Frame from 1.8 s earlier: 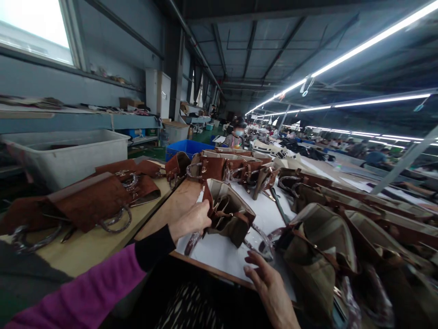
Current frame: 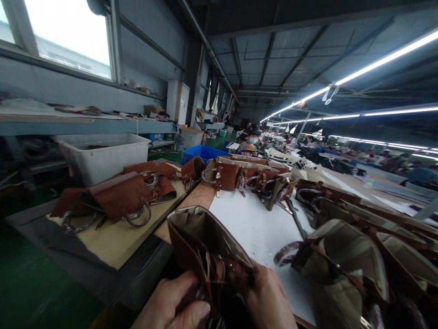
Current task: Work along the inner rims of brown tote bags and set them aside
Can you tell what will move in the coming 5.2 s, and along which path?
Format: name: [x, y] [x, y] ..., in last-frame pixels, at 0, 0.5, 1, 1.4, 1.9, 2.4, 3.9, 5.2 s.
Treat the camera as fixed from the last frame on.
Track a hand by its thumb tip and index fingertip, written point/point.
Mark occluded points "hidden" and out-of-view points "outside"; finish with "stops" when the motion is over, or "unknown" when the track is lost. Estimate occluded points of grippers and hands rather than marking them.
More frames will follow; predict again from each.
brown tote bag with olive lining: [209, 260] outside outside outside outside outside outside outside
left hand: [206, 293]/[215, 276] outside [197, 290]/[203, 285] [204, 292]/[198, 299] [194, 313]/[187, 318] [193, 314]/[183, 316] [193, 305]/[185, 309] [192, 308]/[186, 315]
right hand: [238, 273]/[234, 272] outside outside outside outside outside [237, 325]/outside [218, 309]/[214, 311]

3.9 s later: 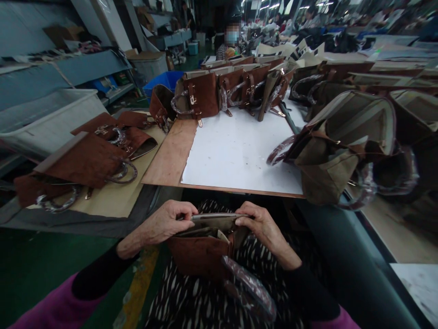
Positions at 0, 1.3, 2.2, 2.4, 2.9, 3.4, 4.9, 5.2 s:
brown tote bag with olive lining: [207, 247] [202, 251] [201, 256] [200, 256] [200, 258] [198, 267] [190, 258] [191, 249]
left hand: [192, 223]/[184, 229] [190, 226]/[185, 233] [188, 230]/[181, 235] [185, 230]/[186, 227] [186, 228]/[182, 235] [182, 226]/[176, 231] [164, 231]/[174, 225] [167, 223]/[175, 220]
right hand: [236, 220]/[235, 222] [218, 215]/[216, 217] [198, 222]/[199, 229] [196, 223]/[198, 229] [195, 225]/[198, 230] [194, 226]/[197, 235] [223, 227]/[220, 232] [219, 225]/[217, 232]

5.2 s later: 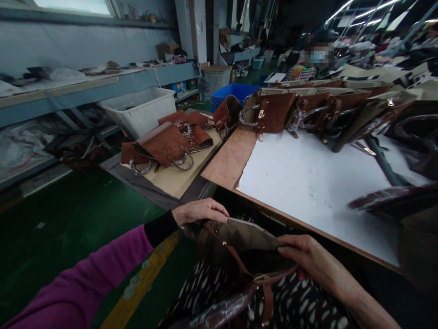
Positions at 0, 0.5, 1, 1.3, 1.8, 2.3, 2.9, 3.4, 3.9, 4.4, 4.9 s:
brown tote bag with olive lining: [243, 258] [244, 251] [251, 255] [251, 255] [254, 257] [254, 260] [254, 260] [254, 258] [252, 252] stops
left hand: [227, 222]/[230, 222] [232, 215]/[238, 217] [255, 223]/[256, 224] [257, 222]/[258, 223] [260, 222]/[257, 227] [268, 229]/[264, 231] [267, 227]/[259, 229] [254, 228]/[255, 225] [238, 227]/[236, 227] [251, 221]/[251, 223] [255, 221]/[249, 224]
right hand: [276, 249]/[269, 254] [276, 247]/[270, 254] [280, 247]/[278, 257] [282, 247]/[279, 256] [282, 245]/[280, 254] [284, 245]/[282, 254] [281, 234]/[282, 246] [275, 233]/[276, 243] [268, 232]/[262, 227] [265, 224]/[266, 233] [263, 222]/[263, 232]

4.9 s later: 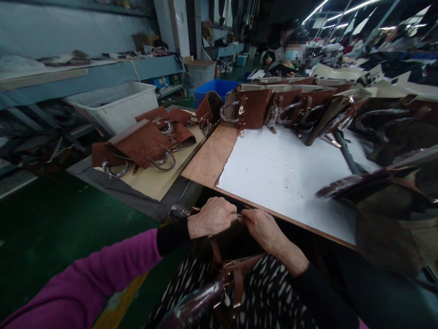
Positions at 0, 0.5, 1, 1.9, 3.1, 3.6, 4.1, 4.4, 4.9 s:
brown tote bag with olive lining: [231, 250] [229, 252] [217, 259] [236, 241] [237, 263] [242, 265] [239, 266] [237, 266] [234, 261]
left hand: [233, 217]/[228, 221] [216, 218]/[211, 220] [209, 222]/[208, 229] [202, 228]/[210, 206] [231, 233]/[246, 225] [229, 249]/[226, 248] [231, 257]/[228, 270] [234, 259]/[230, 267] [228, 246]/[227, 248]
right hand: [241, 217]/[241, 227] [243, 217]/[242, 227] [226, 226]/[219, 216] [273, 243]/[269, 226] [271, 265]/[263, 266] unknown

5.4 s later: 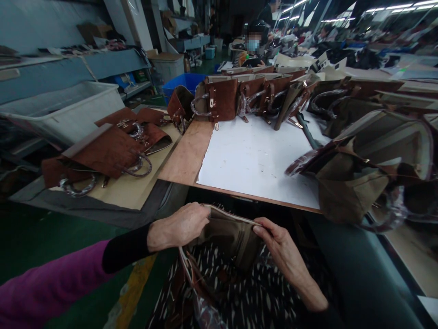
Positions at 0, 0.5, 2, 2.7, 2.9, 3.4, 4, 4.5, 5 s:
brown tote bag with olive lining: [220, 247] [220, 241] [217, 237] stops
right hand: [255, 226]/[250, 228] [255, 224]/[250, 217] [242, 211]/[242, 210] [243, 211]/[245, 214] [240, 211]/[235, 202] [232, 210]/[233, 205] [223, 206]/[222, 202] stops

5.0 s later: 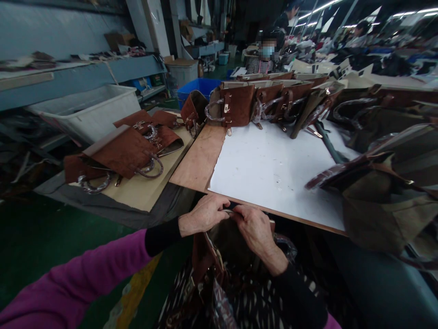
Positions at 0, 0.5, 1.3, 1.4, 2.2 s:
left hand: [227, 215]/[227, 214] [228, 216]/[228, 218] [229, 216]/[228, 222] [229, 216]/[229, 221] [215, 230]/[225, 205]
right hand: [234, 213]/[232, 216] [248, 221]/[247, 224] [268, 224]/[262, 228] [261, 224]/[259, 227] [234, 229]/[234, 229]

